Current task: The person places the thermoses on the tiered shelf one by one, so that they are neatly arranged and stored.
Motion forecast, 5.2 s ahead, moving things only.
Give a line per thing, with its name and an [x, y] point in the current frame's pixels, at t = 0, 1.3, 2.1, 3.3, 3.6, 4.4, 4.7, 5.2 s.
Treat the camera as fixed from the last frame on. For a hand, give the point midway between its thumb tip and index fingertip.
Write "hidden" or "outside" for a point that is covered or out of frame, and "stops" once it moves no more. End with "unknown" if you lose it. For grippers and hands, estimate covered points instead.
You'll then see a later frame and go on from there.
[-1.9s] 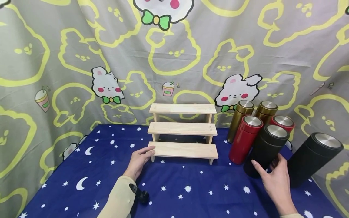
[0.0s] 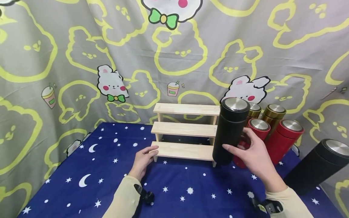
black thermos: [230, 131] [196, 105] [185, 84] [181, 84] stops
right hand: [231, 137] [195, 108] [185, 87] [182, 86] [181, 85] [197, 90] [203, 98] [214, 107]

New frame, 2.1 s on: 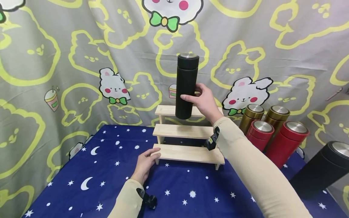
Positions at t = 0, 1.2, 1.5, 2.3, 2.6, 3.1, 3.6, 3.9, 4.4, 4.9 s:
right hand: [187, 89] [183, 87] [183, 87] [199, 91] [205, 100] [216, 109] [225, 121] [233, 128] [250, 142] [274, 155]

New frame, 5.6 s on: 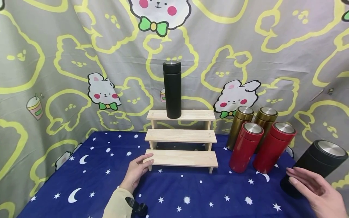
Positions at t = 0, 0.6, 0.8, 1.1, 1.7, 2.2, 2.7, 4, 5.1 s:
black thermos: [315, 166] [315, 166] [315, 166] [315, 166] [313, 169] [310, 168] [293, 164] [248, 154] [231, 137]
right hand: [294, 174] [327, 181] [324, 176] [314, 172] [311, 176] [310, 176] [291, 169] [246, 159] [228, 142]

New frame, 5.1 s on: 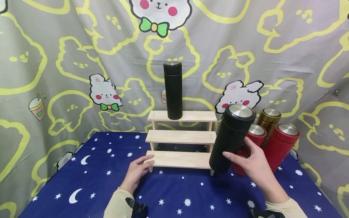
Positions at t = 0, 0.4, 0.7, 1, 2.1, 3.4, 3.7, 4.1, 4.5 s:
black thermos: [231, 139] [225, 134] [221, 126] [220, 116] [213, 95] [209, 88] stops
right hand: [229, 143] [224, 139] [220, 130] [219, 120] [212, 99] [208, 92] [208, 92] [209, 93] [217, 92]

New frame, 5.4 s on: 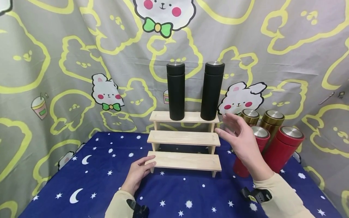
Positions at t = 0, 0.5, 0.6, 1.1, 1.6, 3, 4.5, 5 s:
red thermos: [257, 140] [257, 140] [257, 140] [257, 140] [257, 140] [251, 151] stops
right hand: [222, 122] [228, 135] [229, 138] [244, 154] [266, 159] [254, 156] [251, 155] [252, 154]

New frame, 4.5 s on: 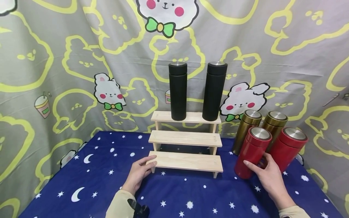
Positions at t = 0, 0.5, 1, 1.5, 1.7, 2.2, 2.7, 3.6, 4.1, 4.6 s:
red thermos: [252, 153] [253, 151] [251, 148] [246, 144] [242, 141] [236, 137] [230, 133] [208, 127] [201, 126] [195, 124]
right hand: [253, 157] [254, 155] [252, 151] [248, 147] [245, 145] [238, 141] [231, 137] [209, 130] [203, 128] [196, 127]

